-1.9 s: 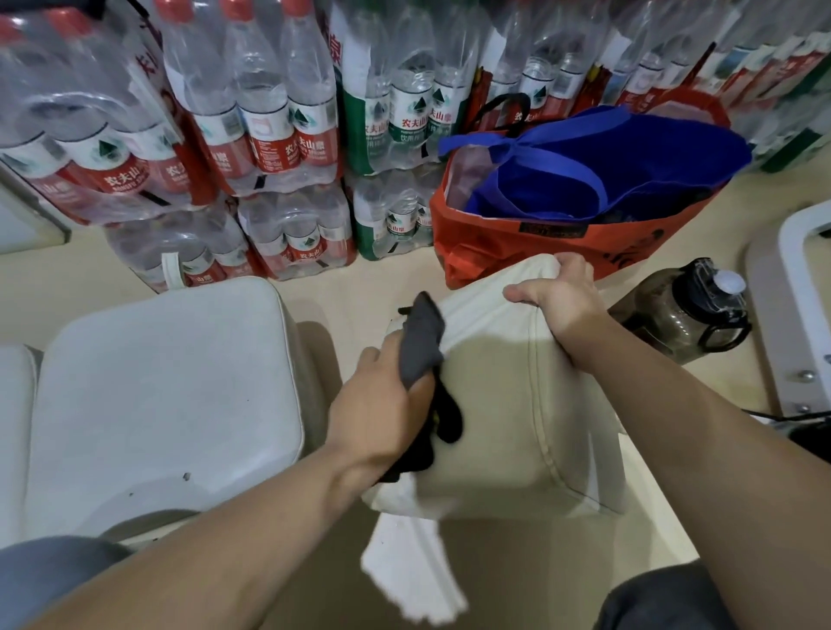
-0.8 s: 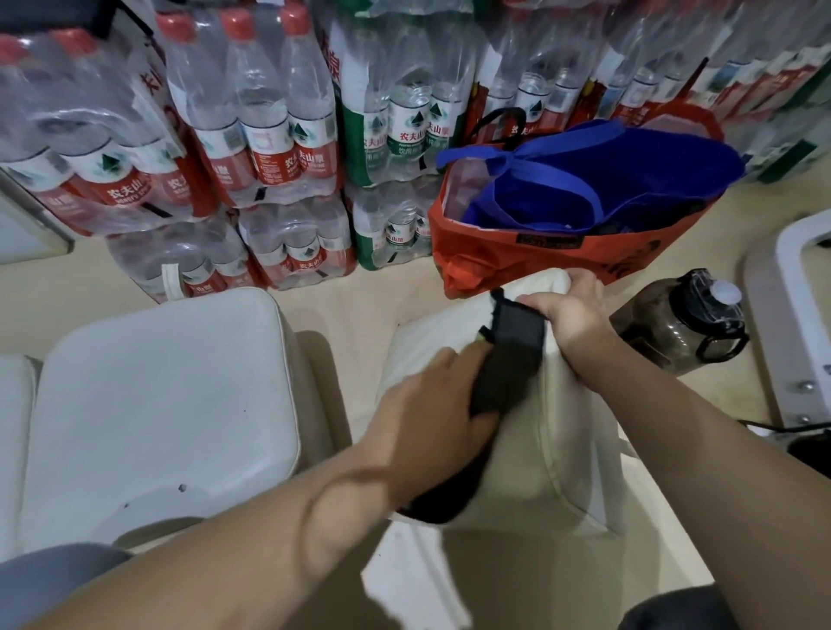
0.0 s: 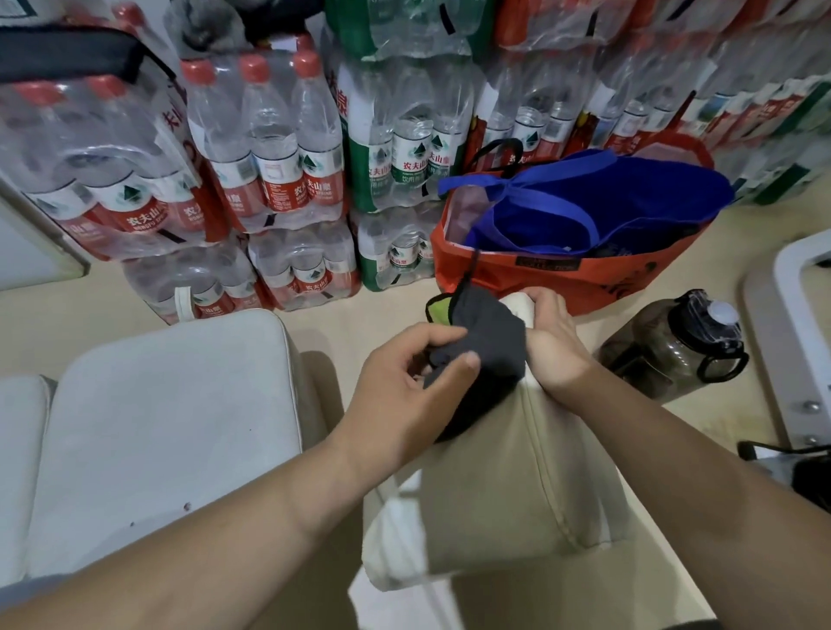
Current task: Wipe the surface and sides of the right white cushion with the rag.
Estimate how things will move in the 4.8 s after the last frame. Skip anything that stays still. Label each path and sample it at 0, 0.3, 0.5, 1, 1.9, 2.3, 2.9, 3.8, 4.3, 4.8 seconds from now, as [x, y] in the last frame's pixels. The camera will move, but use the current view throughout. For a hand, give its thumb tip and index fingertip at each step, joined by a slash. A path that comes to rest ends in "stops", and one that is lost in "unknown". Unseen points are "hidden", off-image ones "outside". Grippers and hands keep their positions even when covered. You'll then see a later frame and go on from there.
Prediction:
white cube cushion: [491, 448] [484, 447] [486, 455] [496, 433] [481, 446] [493, 434] [492, 431] [483, 453] [473, 467] [472, 460]
gray and green rag: [478, 357] [458, 376] [461, 372] [462, 383] [444, 367] [393, 453] [485, 416] [372, 423] [409, 394] [398, 402]
left hand: [464, 359]/[465, 337] [498, 395]/[460, 302] [484, 375]/[471, 308] [470, 401]/[476, 349] [443, 372]/[448, 321] [410, 441]/[397, 402] [485, 473]/[484, 410] [381, 384]/[374, 352] [452, 377]/[438, 322] [433, 375]/[426, 320]
right hand: [501, 329]/[511, 297] [476, 305]/[499, 291] [477, 301]/[488, 293] [508, 295]/[520, 290] [472, 296]/[482, 299] [504, 291]/[511, 295] [511, 289]/[520, 294] [529, 321]/[539, 318] [551, 322]/[549, 322] [550, 368]/[545, 427]

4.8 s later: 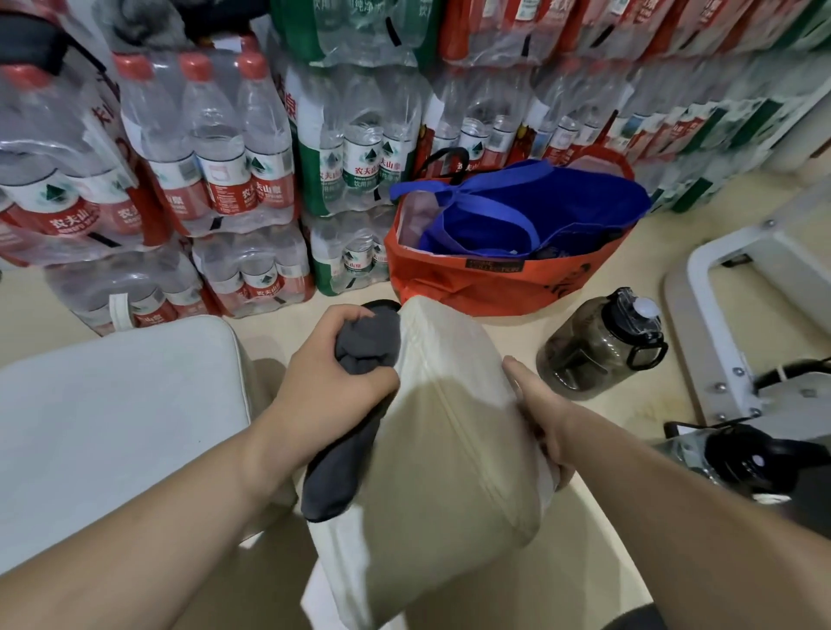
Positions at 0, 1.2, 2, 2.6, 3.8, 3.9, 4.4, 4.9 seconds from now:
white cube cushion: [428, 455] [439, 406] [441, 396] [425, 410] [434, 421] [441, 428] [439, 434] [446, 433]
gray and green rag: [355, 403] [436, 371] [370, 377] [330, 413] [388, 352] [405, 339] [405, 333] [424, 352]
left hand: [388, 375]/[379, 322] [461, 372]/[427, 289] [376, 364]/[370, 321] [334, 380]/[320, 362] [399, 342]/[392, 297] [411, 336]/[406, 279] [405, 332]/[403, 282] [423, 359]/[413, 298]
right hand: [498, 364]/[496, 419] [451, 285]/[462, 266] [469, 275]/[485, 269] [440, 303]/[460, 271] [443, 289]/[442, 270] [436, 291]/[434, 274] [434, 290]/[424, 275] [447, 283]/[435, 272]

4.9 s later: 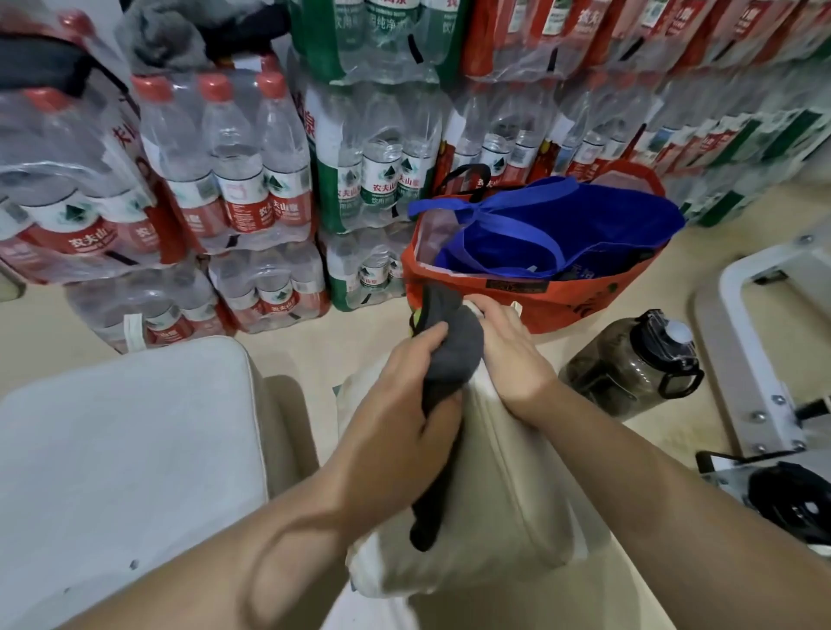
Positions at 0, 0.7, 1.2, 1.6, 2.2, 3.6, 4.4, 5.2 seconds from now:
white cube cushion: [467, 468] [461, 459] [420, 431] [415, 435] [435, 426] [428, 459] [444, 440] [419, 420]
gray and green rag: [445, 383] [365, 426] [432, 544] [435, 416] [449, 406] [426, 375] [376, 379] [366, 324]
left hand: [444, 391]/[435, 325] [382, 406]/[375, 365] [426, 539]/[438, 508] [445, 457]/[438, 391] [440, 454]/[456, 392] [408, 392]/[428, 329] [378, 380]/[370, 330] [354, 361]/[363, 300]
right hand: [470, 307]/[456, 294] [532, 351]/[513, 394] [457, 318]/[479, 328] [449, 319]/[469, 327] [492, 323]/[501, 327] [475, 325]/[464, 343] [518, 316]/[504, 339] [468, 289]/[480, 324]

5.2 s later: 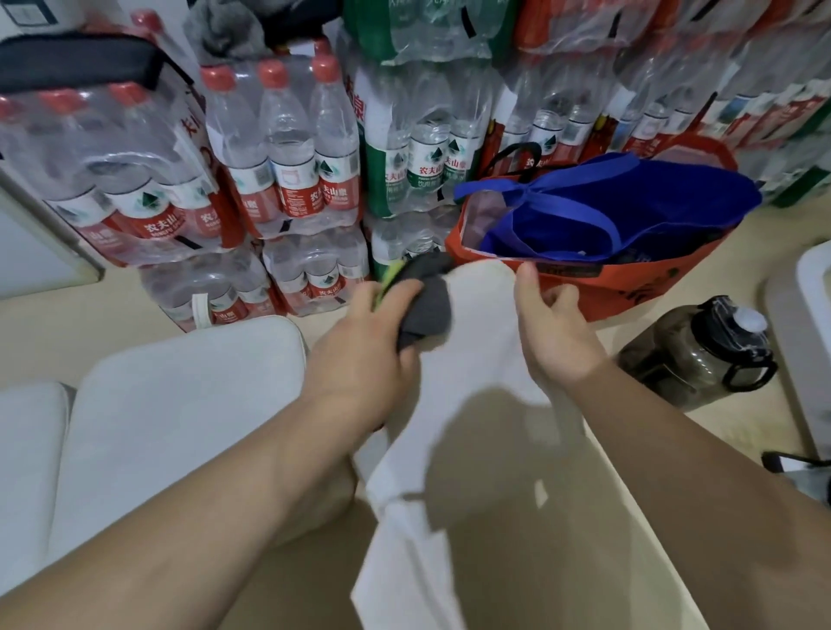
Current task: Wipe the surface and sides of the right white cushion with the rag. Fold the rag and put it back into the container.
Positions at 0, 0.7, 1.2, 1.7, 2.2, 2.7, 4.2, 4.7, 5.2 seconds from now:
white cube cushion: [467, 403] [438, 360] [436, 385] [423, 379] [412, 403] stops
gray and green rag: [418, 305] [359, 377] [350, 426] [197, 381] [146, 474] [157, 466] outside outside [72, 432]
left hand: [406, 341]/[416, 281] [356, 358]/[340, 323] [360, 391]/[344, 367] [207, 345]/[181, 313] [144, 498]/[98, 449] [142, 501]/[114, 441] outside outside outside/[19, 363]
right hand: [522, 272]/[532, 309] [502, 352]/[503, 338] [503, 378]/[498, 368] [323, 384]/[318, 331] [153, 515]/[220, 361] [160, 502]/[237, 365] [52, 590]/[37, 505] outside/[5, 442] [73, 366]/[113, 361]

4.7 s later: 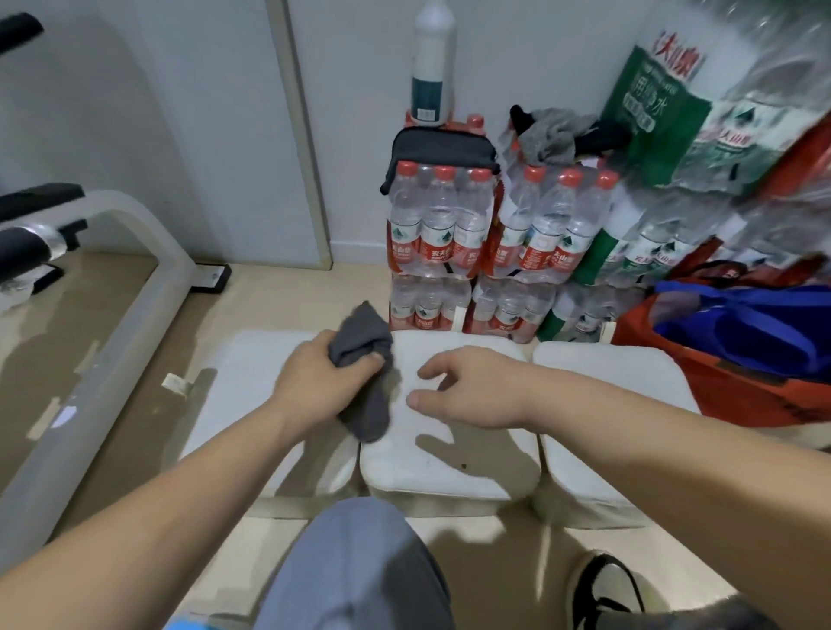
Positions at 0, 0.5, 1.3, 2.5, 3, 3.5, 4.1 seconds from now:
gray and green rag: [364, 370] [497, 377] [529, 383] [536, 404] [511, 399] [466, 373] [477, 312]
left hand: [380, 353]/[358, 351] [491, 335]/[489, 332] [512, 363]/[439, 402] [510, 348]/[527, 359] [451, 285]/[467, 272] [395, 234]/[387, 209] [406, 259]/[399, 256]
right hand: [406, 393]/[415, 370] [499, 341]/[501, 343] [603, 293]/[572, 315] [601, 283]/[540, 320] [579, 363]/[563, 380] [566, 312]/[564, 255] [593, 266]/[592, 263]

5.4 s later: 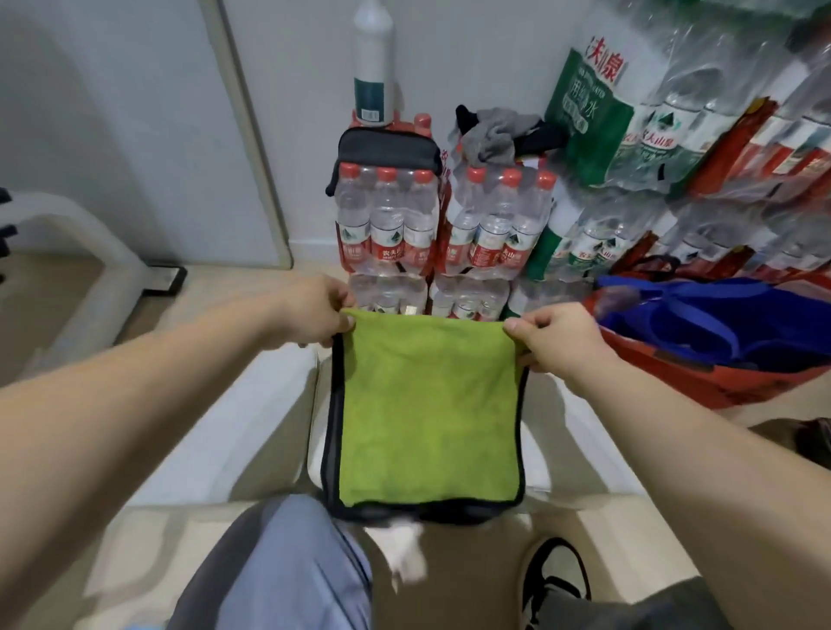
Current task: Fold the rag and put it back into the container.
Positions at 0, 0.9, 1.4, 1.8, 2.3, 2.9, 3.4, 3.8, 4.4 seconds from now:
gray and green rag: [426, 416] [426, 418] [430, 422] [424, 421] [429, 422] [394, 397] [235, 403] outside outside
left hand: [347, 320]/[350, 326] [331, 451]/[348, 446] [358, 406]/[319, 399] [368, 409]/[362, 405] [348, 394]/[346, 398] [389, 358]/[387, 358] [281, 415]/[239, 378] [67, 626]/[100, 589] outside
right hand: [506, 320]/[517, 344] [518, 441]/[518, 447] [498, 394]/[511, 402] [474, 409]/[481, 408] [492, 414]/[505, 409] [383, 343]/[397, 348] [266, 319]/[240, 380] [113, 542]/[143, 569] outside

